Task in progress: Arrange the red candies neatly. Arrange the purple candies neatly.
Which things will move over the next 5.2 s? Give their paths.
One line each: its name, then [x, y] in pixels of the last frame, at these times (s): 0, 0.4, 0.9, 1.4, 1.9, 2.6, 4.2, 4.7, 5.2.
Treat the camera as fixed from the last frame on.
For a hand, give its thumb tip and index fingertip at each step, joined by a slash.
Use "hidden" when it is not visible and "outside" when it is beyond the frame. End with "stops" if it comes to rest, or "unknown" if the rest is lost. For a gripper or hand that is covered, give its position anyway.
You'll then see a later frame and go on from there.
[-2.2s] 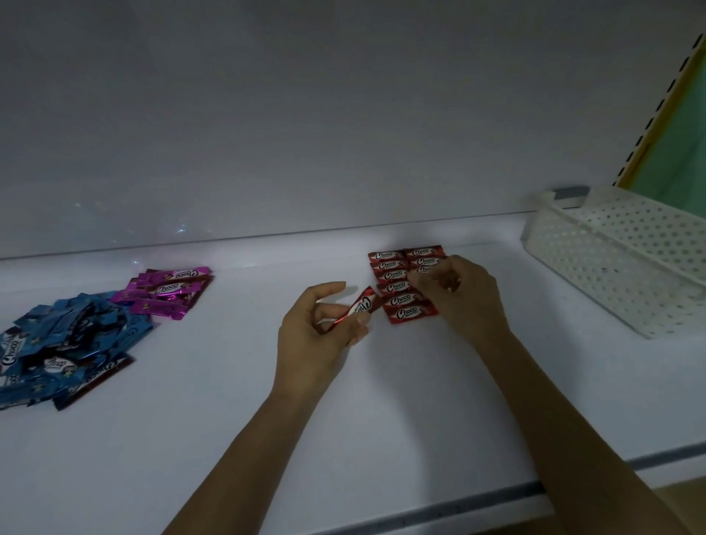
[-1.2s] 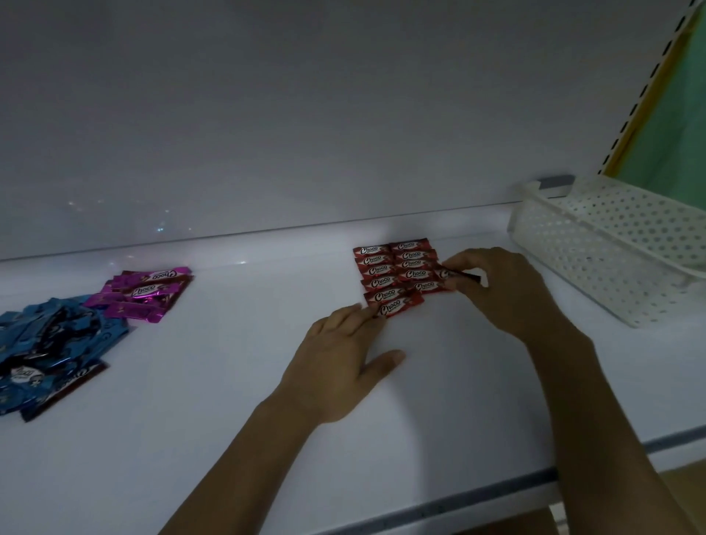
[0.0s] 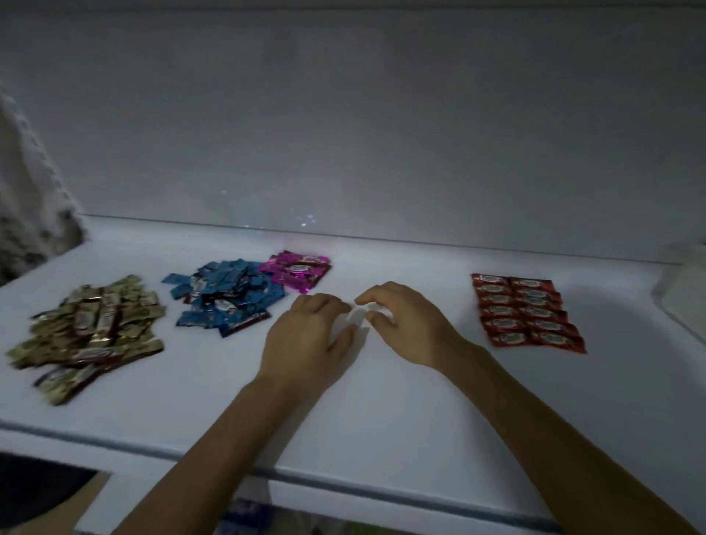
bunch of purple candy packets: [297, 269] [281, 266] [281, 263] [310, 270] [358, 321] [347, 314] [350, 271] [304, 284] [313, 282]
left hand: [356, 327]/[349, 315] [287, 348]/[281, 323] [288, 344]/[285, 325] [298, 341]/[302, 298] [387, 343]/[343, 262] [362, 321]/[343, 276] [346, 269]/[365, 266] [292, 263]/[309, 265] [305, 261]/[323, 271]
right hand: [369, 312]/[356, 300] [282, 267]/[287, 253] [279, 258]/[283, 253] [308, 268]/[313, 263] [351, 285]/[338, 293] [348, 299]/[339, 287] [356, 248]/[344, 235] [329, 286]/[332, 279] [351, 266]/[342, 266]

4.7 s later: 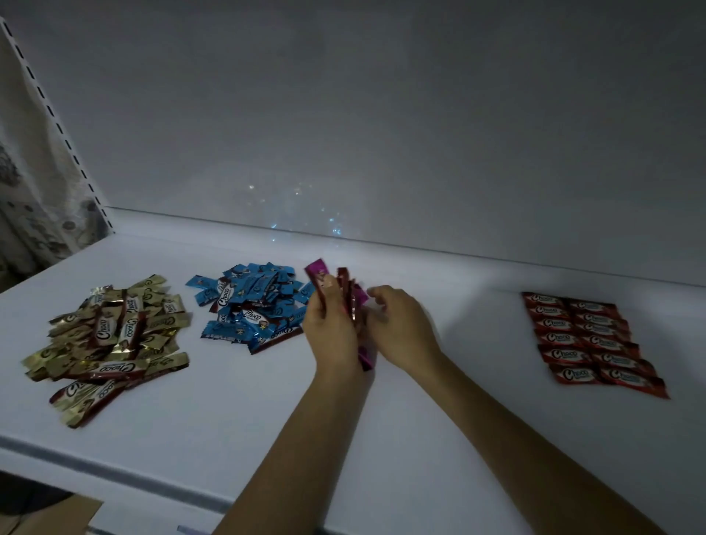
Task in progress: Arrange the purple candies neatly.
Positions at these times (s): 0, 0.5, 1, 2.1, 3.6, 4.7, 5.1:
bunch of purple candy packets: [342, 300] [352, 299] [392, 299] [392, 313] [402, 323] stops
purple Choco candy packet: hidden [390, 272] [403, 280] [458, 286] [482, 291] stops
purple Choco candy packet: hidden hidden hidden [387, 279] [445, 305] [458, 308] [464, 298]
left hand: [330, 276]/[350, 280] [345, 276]/[365, 288] [411, 290]/[418, 299] [392, 288]/[411, 290] [405, 292]/[419, 295] stops
right hand: [367, 301]/[369, 292] [398, 284]/[388, 284] [418, 289]/[410, 292] [449, 300]/[458, 283] [457, 326]/[435, 309] [446, 329]/[444, 301] [457, 317]/[457, 294]

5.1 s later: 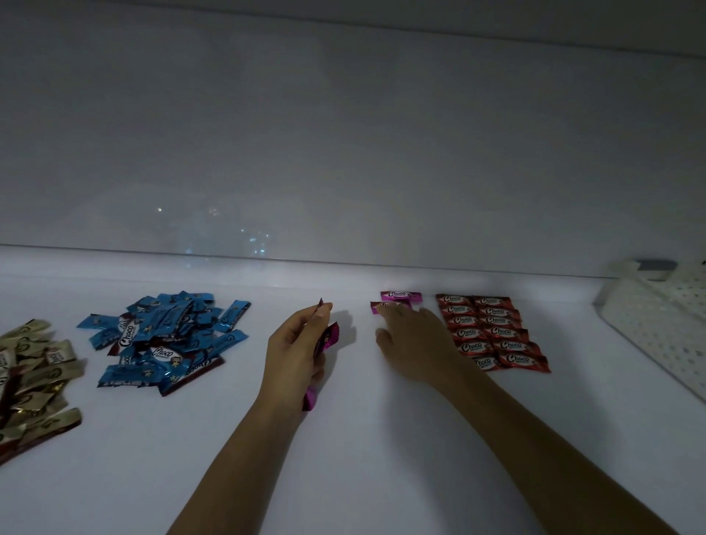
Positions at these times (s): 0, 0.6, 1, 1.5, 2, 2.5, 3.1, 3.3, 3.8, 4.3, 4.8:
bunch of purple candy packets: [324, 338] [325, 338] [325, 345] [338, 348] [332, 347] [334, 344] [319, 345] stops
purple Choco candy packet: [384, 307] [398, 305] stops
purple Choco candy packet: hidden hidden [341, 333] [394, 327] [397, 342] [399, 314] stops
purple Choco candy packet: hidden hidden hidden [347, 346] [339, 344] [340, 342] [365, 341] [378, 343] [405, 366] [401, 349] [400, 328]
left hand: [322, 309]/[334, 307] [321, 307]/[334, 305] [323, 311]/[338, 306] [343, 321]/[344, 308] [336, 319]/[335, 308] stops
right hand: [379, 326]/[378, 303] [397, 324]/[388, 305] [337, 342]/[337, 342] [422, 325]/[416, 320] [388, 365]/[382, 339] [391, 338]/[389, 314] [371, 343]/[369, 334] [384, 347]/[388, 325] [412, 362]/[399, 352] [422, 375]/[415, 356] [383, 348]/[390, 325]

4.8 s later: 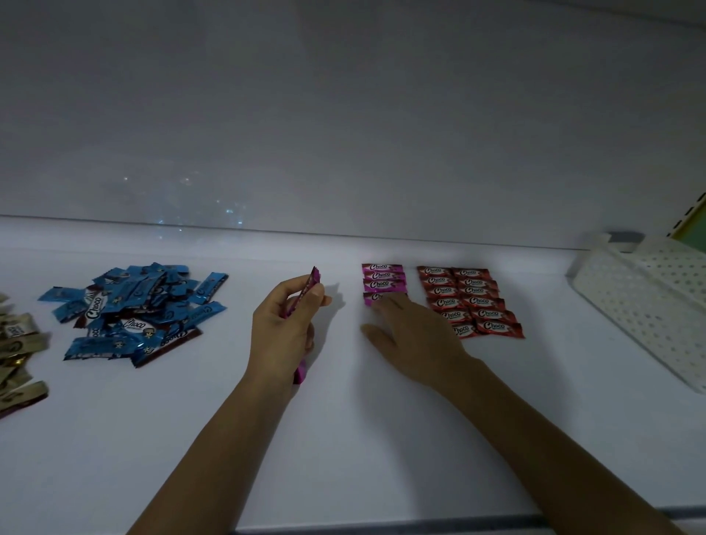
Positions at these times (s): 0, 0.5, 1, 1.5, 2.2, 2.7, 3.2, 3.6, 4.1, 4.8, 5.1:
bunch of purple candy packets: [301, 315] [320, 322] [304, 363] [306, 365] [305, 362] [306, 361] [286, 335] [280, 334] [289, 344] [298, 344] [304, 343]
purple Choco candy packet: [307, 286] [333, 313] [376, 339] [377, 340] [381, 321] [379, 307] stops
purple Choco candy packet: hidden hidden hidden hidden hidden hidden [295, 355] [314, 326] [381, 359] [383, 328] [386, 317]
left hand: [315, 287]/[319, 278] [354, 314]/[361, 297] [319, 293]/[328, 284] [323, 292]/[330, 284] [323, 293]/[330, 285] [323, 292]/[329, 282] [267, 276]/[294, 281] [286, 282]/[291, 286] [296, 285]/[294, 299] [310, 284]/[316, 286] [315, 285]/[326, 281]
right hand: [364, 317]/[371, 295] [350, 304]/[344, 293] [388, 342]/[384, 345] [402, 347]/[388, 338] [372, 344]/[390, 332] [352, 331]/[365, 301] [277, 374]/[299, 342] [323, 315]/[314, 325] [394, 341]/[395, 332] [381, 344]/[376, 317] [384, 330]/[378, 300]

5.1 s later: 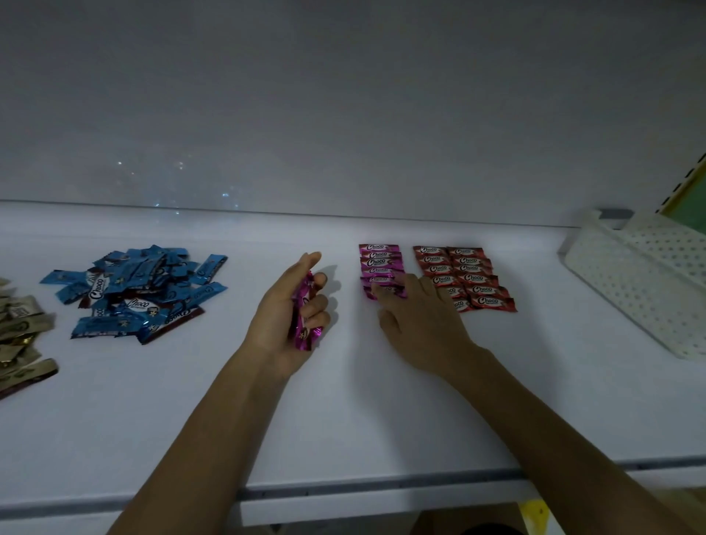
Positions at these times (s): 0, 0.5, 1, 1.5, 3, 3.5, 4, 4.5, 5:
bunch of purple candy packets: [306, 317] [303, 305] [309, 318] [322, 338] [330, 341] hidden hidden hidden hidden
purple Choco candy packet: hidden [311, 316] [355, 268] [374, 287] [387, 305] stops
purple Choco candy packet: hidden hidden hidden hidden [360, 291] [383, 301] [388, 314] [386, 311] [403, 334]
purple Choco candy packet: hidden hidden hidden hidden hidden [330, 307] [347, 321] [342, 319] [322, 344]
left hand: [314, 260]/[325, 258] [307, 262]/[326, 266] [318, 272]/[326, 264] [353, 289]/[361, 288] [371, 298]/[369, 276] [366, 296]/[375, 304] [387, 318]/[388, 314] [385, 319]/[376, 318] [328, 282]/[346, 278]
right hand: [382, 305]/[375, 278] [297, 330]/[312, 312] [378, 275]/[373, 270] [389, 285]/[396, 266] [381, 293]/[370, 294] [401, 288]/[394, 296] [398, 291]/[390, 280] [393, 307]/[392, 297] [410, 312]/[407, 306]

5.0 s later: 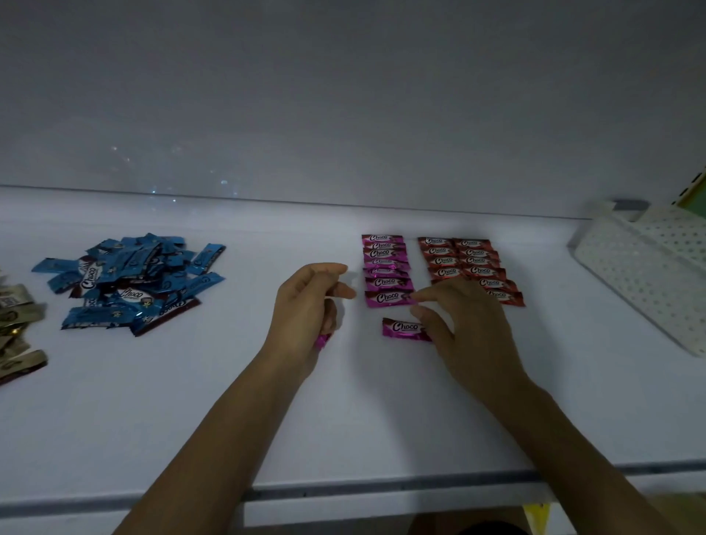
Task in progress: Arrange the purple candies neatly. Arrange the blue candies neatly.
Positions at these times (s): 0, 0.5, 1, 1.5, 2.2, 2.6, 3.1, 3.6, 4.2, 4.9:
purple Choco candy packet: [406, 329] [389, 313] [394, 312] stops
purple Choco candy packet: [322, 339] [325, 315] [341, 308] [408, 341] [398, 326] [402, 327] [405, 326] [402, 326] stops
left hand: [329, 273]/[347, 269] [330, 272]/[343, 251] [350, 274]/[372, 247] [384, 315]/[382, 306] [390, 330]/[386, 295] [393, 308]/[360, 263] [392, 295]/[363, 259] [387, 285]/[361, 256] [346, 297]/[328, 256] [190, 291]/[117, 222]
right hand: [414, 306]/[411, 300] [393, 330]/[387, 318] [348, 313]/[353, 300] [427, 329]/[424, 321] [414, 312]/[420, 310] [417, 307]/[422, 304] [421, 308]/[422, 295] [423, 307]/[425, 302] [385, 319]/[394, 294] [170, 219]/[171, 233]

